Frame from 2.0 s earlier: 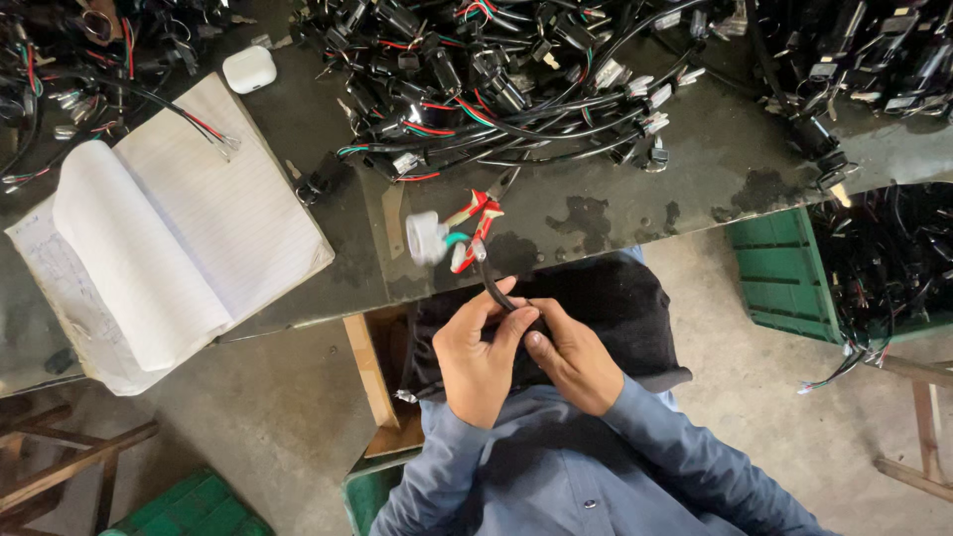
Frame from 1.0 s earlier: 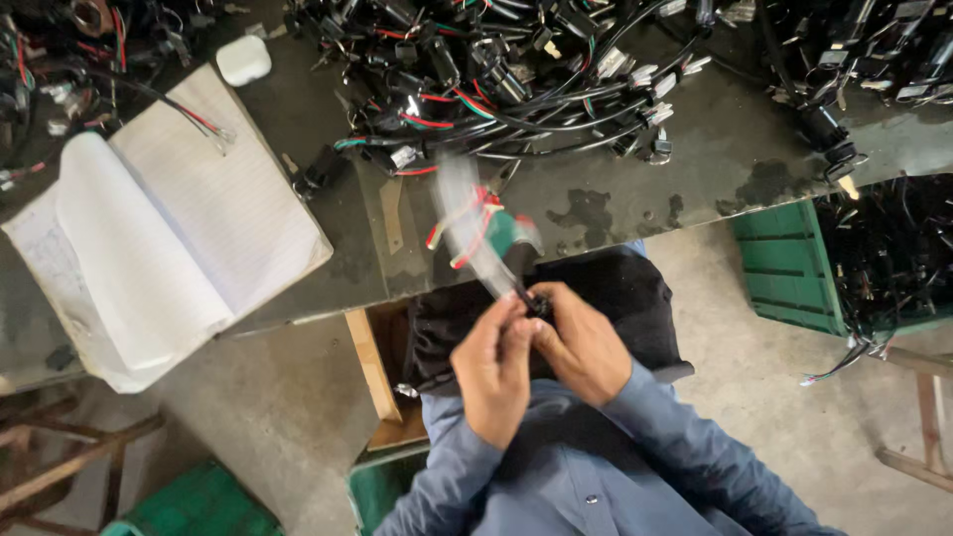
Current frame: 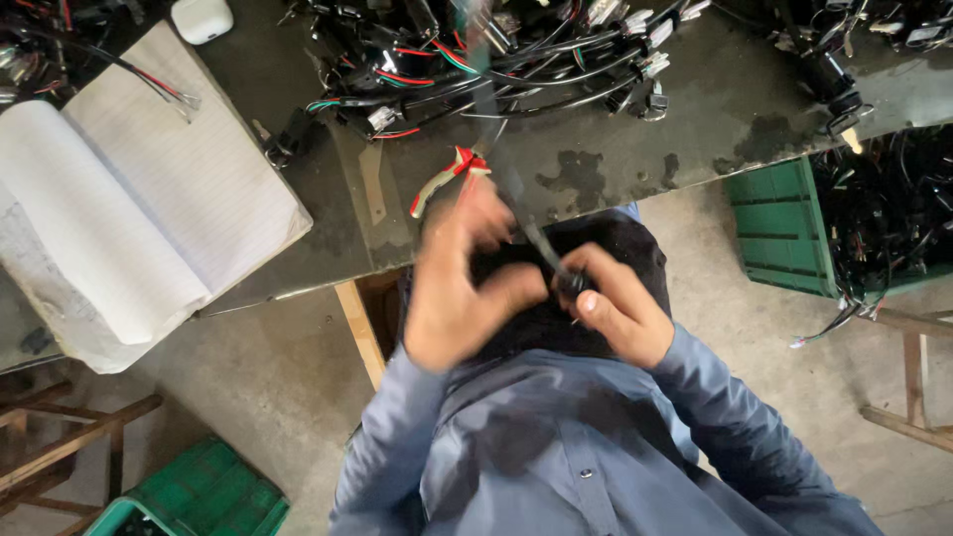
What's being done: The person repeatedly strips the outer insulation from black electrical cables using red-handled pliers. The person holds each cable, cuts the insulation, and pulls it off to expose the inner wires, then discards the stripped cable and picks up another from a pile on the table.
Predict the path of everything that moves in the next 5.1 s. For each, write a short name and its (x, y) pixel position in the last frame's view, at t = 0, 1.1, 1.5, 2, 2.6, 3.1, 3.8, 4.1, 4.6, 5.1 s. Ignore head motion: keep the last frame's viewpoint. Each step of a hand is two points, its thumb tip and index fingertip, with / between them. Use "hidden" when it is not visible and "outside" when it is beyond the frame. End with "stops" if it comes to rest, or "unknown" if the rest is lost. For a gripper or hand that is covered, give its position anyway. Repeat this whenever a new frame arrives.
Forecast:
red-handled pliers: (462, 173) (534, 298) (534, 302) (543, 322) (494, 240) (501, 144) stops
black cable with key switch: (514, 201) (518, 180) (513, 180) (468, 269) hidden hidden hidden hidden hidden hidden
black cable with key switch: hidden hidden hidden hidden hidden hidden (581, 264) (421, 276) (410, 251) (465, 217)
left hand: (533, 281)/(496, 218) (527, 319)/(513, 304) (538, 319)/(522, 309) (546, 317)/(546, 290) (505, 249)/(483, 237) outside/(479, 1) (548, 296)/(549, 301) (437, 285)/(470, 290) (422, 253)/(461, 276) (512, 288)/(497, 254)
right hand: (575, 292)/(554, 282) (563, 288)/(559, 262) (568, 287)/(565, 257) (581, 368)/(575, 342) (715, 178)/(748, 136) (557, 299)/(568, 269) (625, 221)/(605, 240) (524, 324)/(527, 299) (523, 319)/(519, 291) (525, 309)/(526, 271)

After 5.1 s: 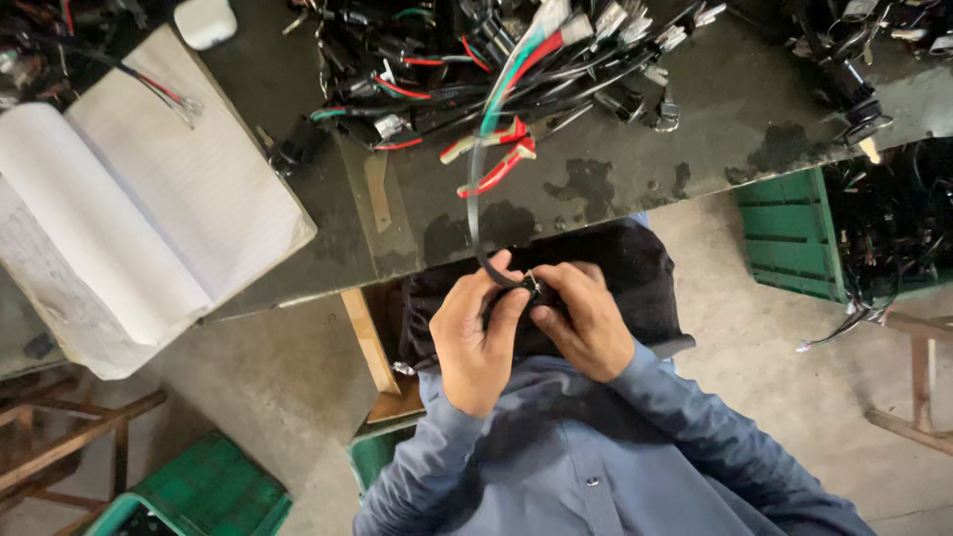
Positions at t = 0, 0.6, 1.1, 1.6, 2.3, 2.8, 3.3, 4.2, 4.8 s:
red-handled pliers: (506, 149) (506, 149) (506, 149) (518, 188) (538, 302) (537, 295) (552, 311) (503, 145) (503, 145)
black cable with key switch: (475, 223) (464, 236) (465, 265) (577, 158) (518, 212) (509, 189) (480, 277) hidden hidden
left hand: (522, 295)/(507, 261) (542, 318)/(543, 286) (552, 325)/(560, 312) (523, 210)/(507, 187) (547, 326)/(534, 306) (541, 312)/(524, 303) (561, 305)/(557, 278) (493, 77)/(489, 55) (562, 306)/(568, 305)
right hand: (534, 316)/(536, 278) (547, 320)/(539, 290) (553, 329)/(557, 326) (585, 260)/(589, 230) (571, 293)/(563, 251) (571, 284)/(567, 254) (595, 365)/(586, 337) (563, 294)/(594, 250) (587, 267)/(563, 260)

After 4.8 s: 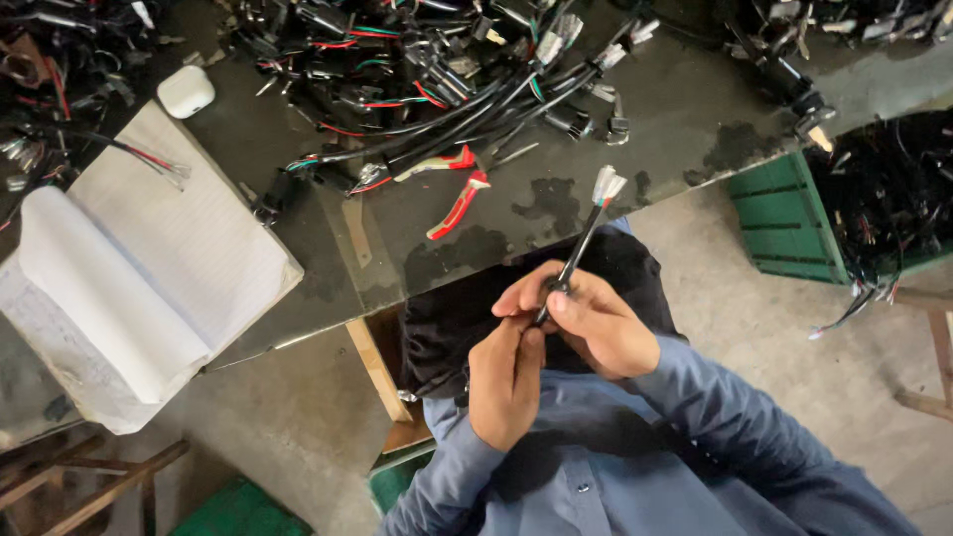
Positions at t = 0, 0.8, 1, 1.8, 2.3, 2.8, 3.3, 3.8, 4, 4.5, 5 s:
red-handled pliers: (460, 177) (460, 177) (460, 177) (460, 177) (460, 177) (460, 177) (460, 177) (468, 283) (517, 337) (521, 317) (519, 314)
black cable with key switch: (570, 265) (399, 284) (423, 256) (462, 228) (490, 228) (462, 263) (481, 266) (512, 234) (475, 252) (483, 244) (477, 236)
left hand: (537, 323)/(546, 320) (430, 299)/(451, 310) (479, 287)/(466, 273) (508, 297)/(489, 272) (523, 314)/(504, 277) (527, 336)/(538, 318) (550, 324)/(559, 310) (486, 287)/(471, 277) (532, 355)/(526, 339) (527, 335)/(512, 321) (523, 321)/(508, 310)
right hand: (549, 284)/(527, 280) (508, 333)/(508, 302) (519, 323)/(511, 293) (520, 322)/(511, 310) (534, 317)/(536, 293) (536, 328)/(543, 319) (560, 339)/(549, 315) (553, 311)/(550, 282) (552, 332)/(540, 293) (550, 305)/(542, 273) (546, 302)/(538, 274)

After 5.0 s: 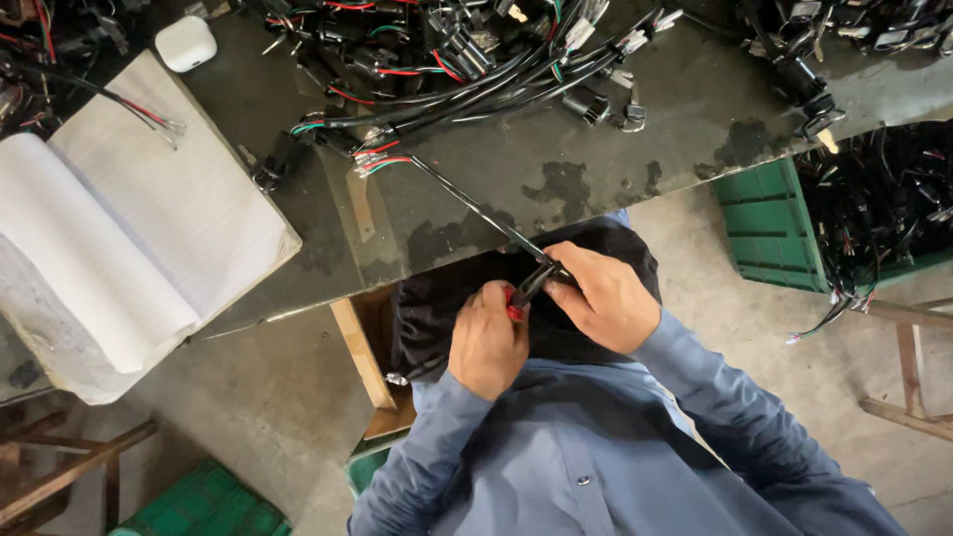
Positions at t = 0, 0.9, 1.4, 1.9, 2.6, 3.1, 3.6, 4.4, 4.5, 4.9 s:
red-handled pliers: (521, 298) (530, 308) (512, 301) (463, 151) stops
black cable with key switch: (484, 216) (460, 305) (580, 133) hidden hidden hidden hidden hidden hidden hidden
black cable with key switch: (387, 115) (387, 115) (387, 115) (424, 87) (572, 254) (389, 253) (409, 233) (408, 288) (412, 277) (535, 198)
left hand: (523, 305)/(509, 293) (540, 305)/(537, 283) (519, 313)/(508, 293) (391, 100)/(385, 76) (538, 299)/(538, 305) (417, 276)/(451, 283) (497, 286)/(474, 251) (507, 317)/(512, 288) (511, 322)/(518, 295) (513, 227)/(472, 166)
right hand: (551, 286)/(544, 258) (577, 355)/(585, 332) (621, 218)/(627, 221) (541, 294)/(546, 263) (601, 188)/(568, 215) (512, 313)/(509, 297) (510, 302)/(515, 261) (515, 311)/(517, 289) (516, 319)/(518, 311) (563, 290)/(565, 269)

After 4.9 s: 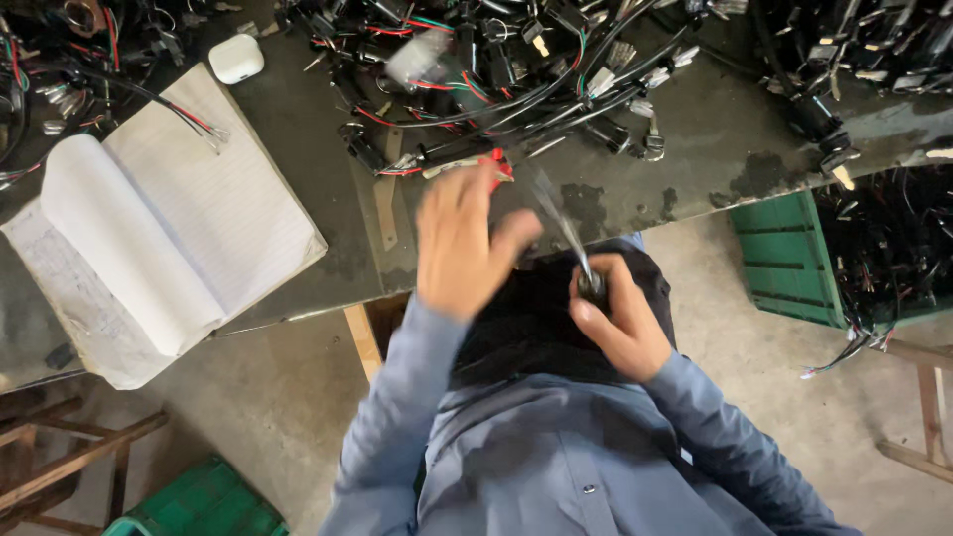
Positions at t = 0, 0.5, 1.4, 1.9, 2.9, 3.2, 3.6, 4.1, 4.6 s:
red-handled pliers: (491, 165) (504, 206) (530, 308) (531, 307) (499, 294) (475, 167) (465, 163) (462, 162) (480, 172)
black cable with key switch: (554, 211) (515, 189) (489, 221) (491, 228) (706, 194) hidden hidden hidden hidden
bunch of black key-switch cables: (858, 54) (858, 54) (858, 54) (858, 54) (858, 54) outside outside hidden hidden
left hand: (531, 238)/(494, 178) (511, 245)/(477, 197) (536, 322)/(518, 311) (542, 329)/(529, 314) (510, 302)/(483, 295) (498, 183)/(458, 147) (484, 186)/(448, 153) (482, 188)/(448, 151) (492, 202)/(466, 159)
right hand: (578, 302)/(580, 281) (570, 285)/(571, 253) (555, 298)/(554, 267) (561, 292)/(563, 252) (702, 210)/(744, 162) (739, 12)/outside outside outside outside

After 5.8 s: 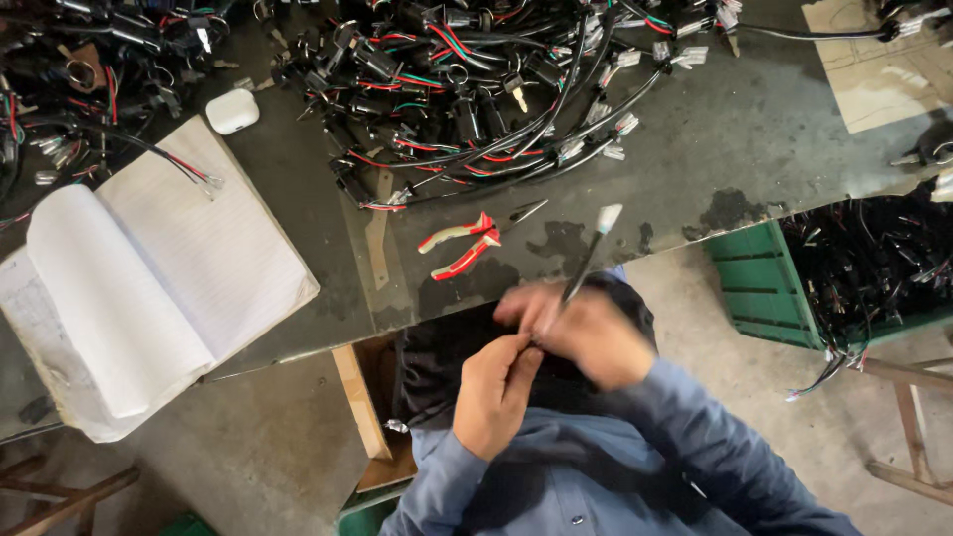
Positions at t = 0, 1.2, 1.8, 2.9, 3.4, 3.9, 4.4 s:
red-handled pliers: (476, 238) (476, 238) (476, 238) (511, 350) (512, 342) (517, 346) (526, 356)
black cable with key switch: (573, 286) (432, 282) (428, 306) (503, 251) (484, 267) (471, 261) (467, 345)
left hand: (535, 351)/(537, 342) (506, 333)/(493, 309) (529, 358)/(530, 329) (526, 369)/(519, 352) (524, 363)/(514, 342) (523, 360)/(506, 352) (534, 353)/(529, 326)
right hand: (589, 272)/(562, 300) (523, 348)/(519, 312) (522, 365)/(521, 336) (555, 336)/(543, 314) (542, 336)/(534, 294) (550, 329)/(545, 298) (564, 397)/(565, 374)

